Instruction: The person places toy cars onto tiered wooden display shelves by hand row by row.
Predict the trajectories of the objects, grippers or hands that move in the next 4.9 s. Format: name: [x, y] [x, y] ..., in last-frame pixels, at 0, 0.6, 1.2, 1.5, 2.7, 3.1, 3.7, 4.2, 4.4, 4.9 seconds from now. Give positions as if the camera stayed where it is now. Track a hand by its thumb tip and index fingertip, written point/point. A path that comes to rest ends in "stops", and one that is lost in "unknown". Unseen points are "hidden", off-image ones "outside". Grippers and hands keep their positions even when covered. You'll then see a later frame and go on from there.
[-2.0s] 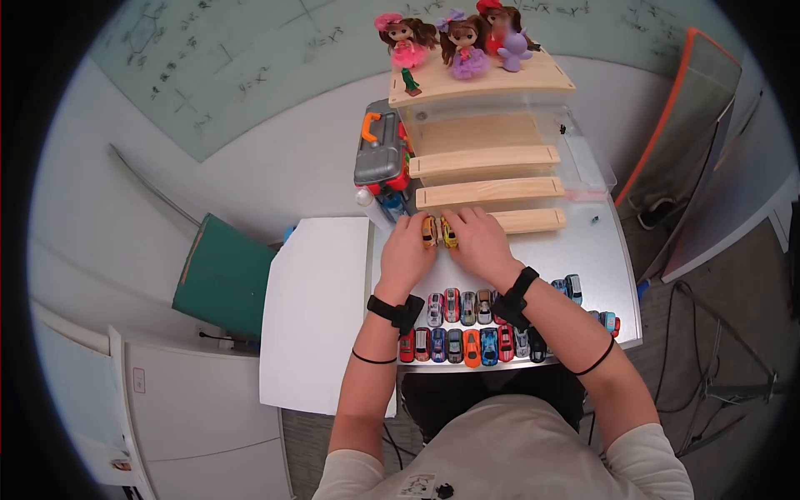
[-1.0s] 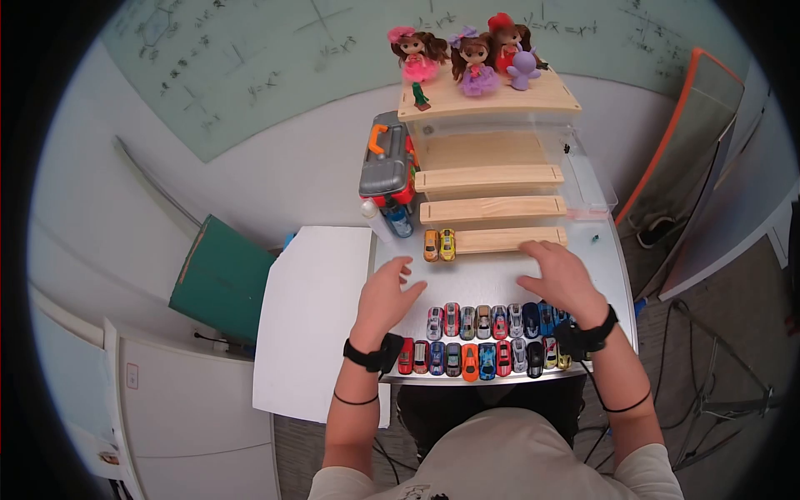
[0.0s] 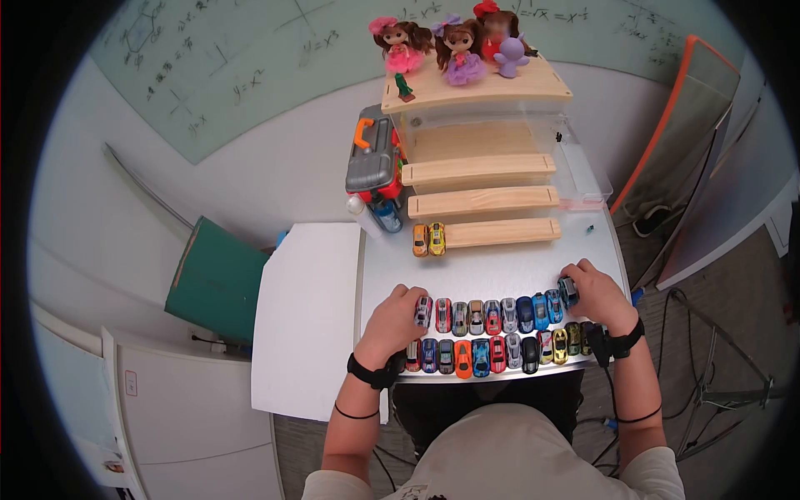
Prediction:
white and pink toy car: [424, 311] [458, 235] stops
blue and silver toy van: [569, 291] [479, 235] [471, 235] stops
plain red toy car: [398, 357] [398, 357] [398, 357] [398, 357] [419, 295] [495, 235] [487, 236] stops
blue patterned toy race car: [554, 306] hidden hidden hidden [554, 300] [525, 245] [504, 234] stops
left hand: [423, 331]/[423, 296] [458, 253]/[457, 217] [453, 258]/[451, 228] [434, 264]/[428, 233] [415, 318]/[416, 274] [489, 259]/[491, 216] [483, 259]/[481, 216] [406, 346]/[400, 304] [410, 384]/[407, 331] [411, 374]/[413, 334]
right hand: [574, 313]/[564, 278] [481, 253]/[478, 216] [474, 254]/[477, 224] [477, 256]/[480, 224] [559, 317]/[555, 284] [530, 265]/[529, 229] [509, 252]/[509, 214] [586, 324]/[582, 283] [589, 360]/[585, 314] [579, 355]/[573, 320]

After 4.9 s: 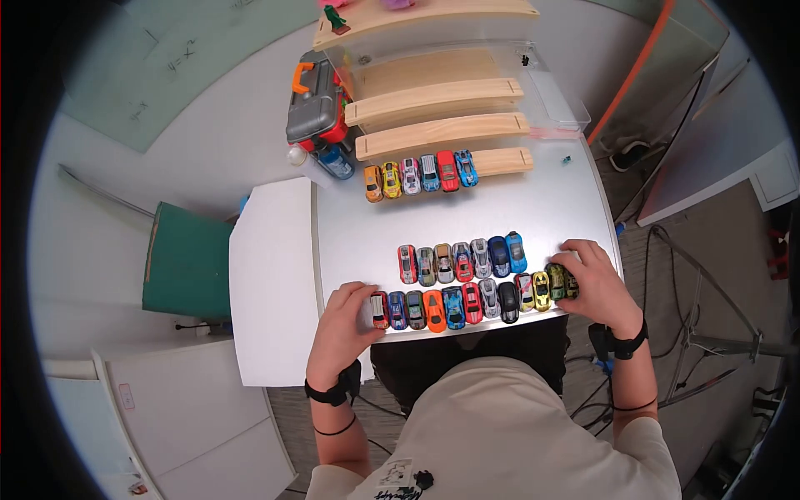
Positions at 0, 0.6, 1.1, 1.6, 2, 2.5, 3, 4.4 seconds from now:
red toy van with white roof: [379, 309] [407, 240] [492, 163] [486, 164] stops
green camouflage toy car: [556, 280] [561, 247] [513, 165] [503, 162] stops
olive and grey toy car: [571, 284] [571, 284] [571, 284] [571, 284] [571, 284] [569, 274] [553, 197] [519, 160]
blue and purple toy car: [398, 310] [398, 310] [398, 310] [398, 310] [398, 310] [397, 311] [378, 291] [363, 148]
left hand: [380, 333]/[376, 290] [403, 264]/[401, 216] [493, 185]/[490, 144] [485, 185]/[480, 143] [381, 290]/[371, 243] [393, 343]/[391, 291] [377, 315]/[373, 271] [368, 176]/[350, 139]
right hand: [564, 301]/[554, 262] [567, 272]/[560, 227] [518, 187]/[512, 148] [511, 187]/[508, 146] [581, 269]/[579, 220] [577, 297]/[571, 255] [559, 221]/[553, 179] [524, 248]/[517, 210]

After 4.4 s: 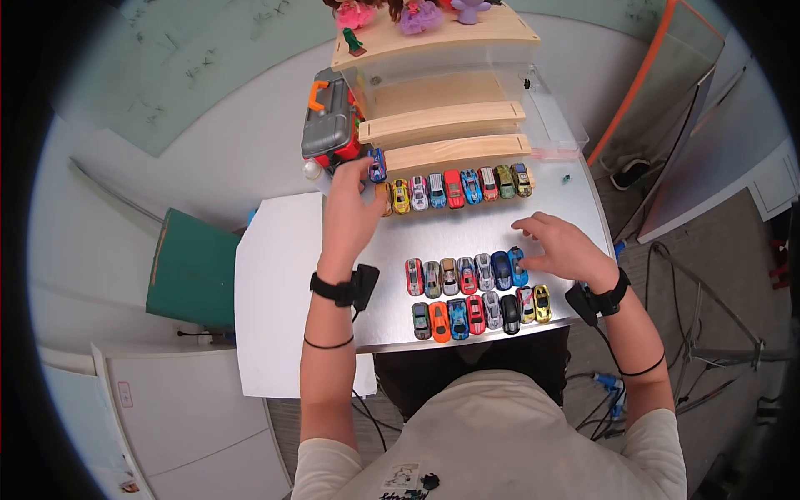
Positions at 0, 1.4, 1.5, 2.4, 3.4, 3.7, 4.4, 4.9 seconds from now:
red and silver toy car: [414, 276] [393, 216] [395, 187] [391, 161] stops
sky blue toy car: [518, 265] [487, 213] [464, 188] [408, 158] stops
grey-green toy car: [432, 279] [432, 279] [432, 279] [432, 279] [429, 269] [421, 254] [430, 156] [427, 155]
navy toy car: [501, 270] [501, 270] [501, 270] hidden [500, 260] [502, 253] [449, 154] [444, 151]
left hand: [379, 192]/[363, 156] [397, 237]/[391, 190] [397, 206]/[391, 161] [397, 180]/[388, 149] [431, 290]/[432, 251] [423, 279]/[424, 237] [432, 177]/[427, 141] [431, 177]/[423, 145]
right hand: [525, 262]/[518, 226] [493, 235]/[486, 194] [466, 210]/[462, 170] [419, 176]/[416, 146] [506, 282]/[499, 240] [509, 275]/[501, 237] [456, 175]/[451, 141] [454, 176]/[450, 139]

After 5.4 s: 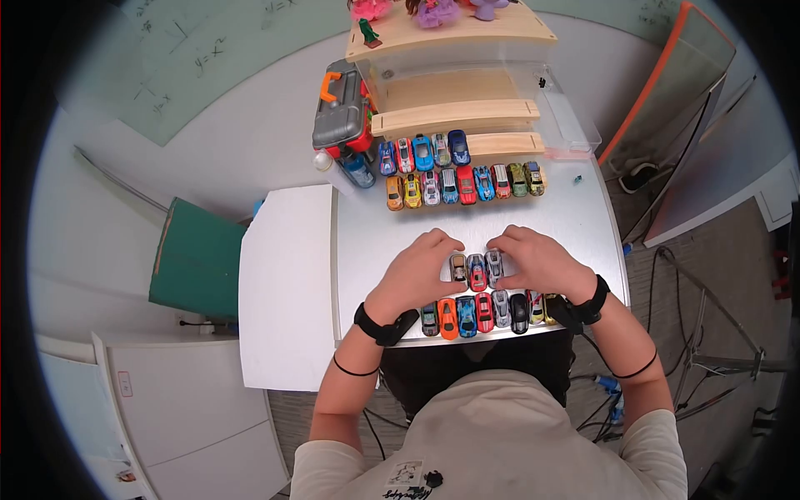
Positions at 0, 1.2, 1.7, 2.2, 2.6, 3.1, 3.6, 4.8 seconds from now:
silver toy car with tan roof: [458, 267] [480, 147] stops
silver toy race car: [494, 267] [499, 145] stops
dark grey toy car: [430, 319] [430, 319] [430, 319] [430, 319] [430, 319] [419, 302] [515, 144] [511, 144]
gold and black toy car: [551, 305] [551, 305] [551, 305] [551, 305] [551, 305] [560, 280] [539, 146] [527, 142]
left hand: [460, 289]/[459, 253] [480, 168]/[477, 137] [478, 165]/[477, 137] [436, 273]/[433, 235] [434, 345]/[432, 292] [423, 327]/[424, 283] [520, 166]/[514, 130] [467, 249]/[460, 213]
right hand: [500, 286]/[493, 249] [505, 165]/[503, 130] [501, 163]/[496, 130] [551, 271]/[543, 231] [555, 330]/[550, 282] [565, 301]/[560, 263] [542, 168]/[541, 128] [550, 274]/[542, 237]

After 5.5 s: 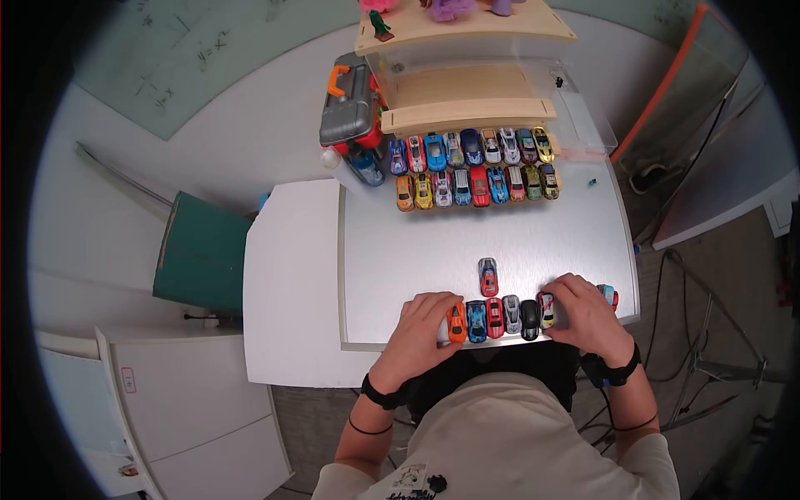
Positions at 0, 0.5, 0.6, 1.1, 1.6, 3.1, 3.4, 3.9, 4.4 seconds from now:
bright orange toy car: [456, 321] [397, 143] [391, 119] stops
white, yellow and red toy car: [546, 310] [476, 147] [448, 121] [415, 109] [410, 114] stops
blue and black toy car: [476, 320] [476, 320] [476, 320] [476, 320] [476, 320] [453, 292] [438, 143] [430, 112] [430, 115]
black toy car: [530, 319] [530, 319] [530, 319] [530, 319] [530, 319] [536, 303] [510, 171] [457, 107] [450, 113]
left hand: [456, 345]/[461, 300] [400, 164]/[395, 111] [397, 135]/[393, 91] [398, 137]/[398, 102] [398, 141]/[394, 97] [455, 317]/[452, 265] [444, 170]/[436, 112] [434, 134]/[425, 89] [431, 138]/[420, 91]
right hand: [551, 331]/[547, 292] [483, 173]/[475, 125] [454, 145]/[448, 102] [420, 129]/[417, 103] [414, 137]/[411, 89] [540, 329]/[537, 285] [517, 201]/[513, 146] [460, 127]/[455, 89] [457, 132]/[452, 86]

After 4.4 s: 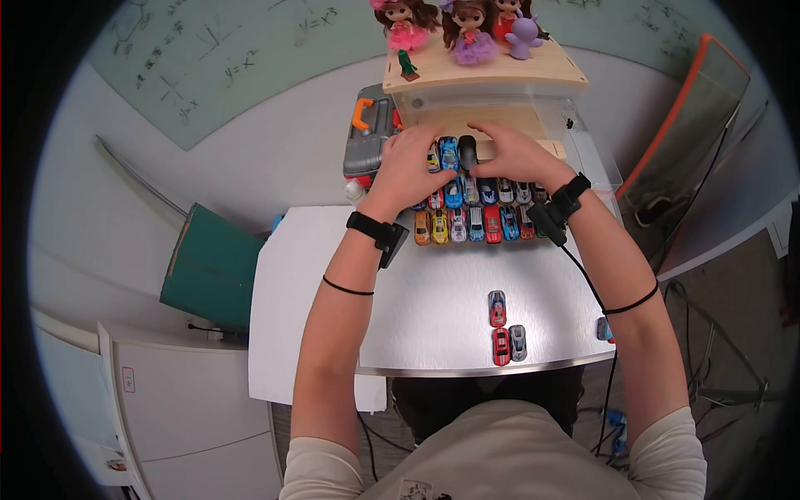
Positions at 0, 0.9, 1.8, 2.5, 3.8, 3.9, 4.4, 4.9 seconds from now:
red and blue toy car: [496, 309] [496, 309] [486, 267] [486, 150] stops
silver toy sports car: [518, 343] [518, 343] [539, 280] [505, 147] stops
red striped toy car: [500, 346] [500, 346] [500, 346] [500, 346] [501, 342] [505, 334] [525, 146] [519, 149]
left hand: [449, 176]/[441, 130] [487, 330]/[509, 297] [485, 284]/[495, 240] [483, 168]/[489, 123] [434, 315]/[432, 301] [433, 314]/[432, 301] [439, 318]/[438, 304] [439, 319]/[438, 305]
right hand: [474, 171]/[470, 126] [523, 366]/[520, 319] [541, 306]/[543, 260] [509, 168]/[504, 131] [505, 362]/[503, 324] [511, 351]/[507, 313] [527, 164]/[523, 128] [523, 169]/[517, 126]

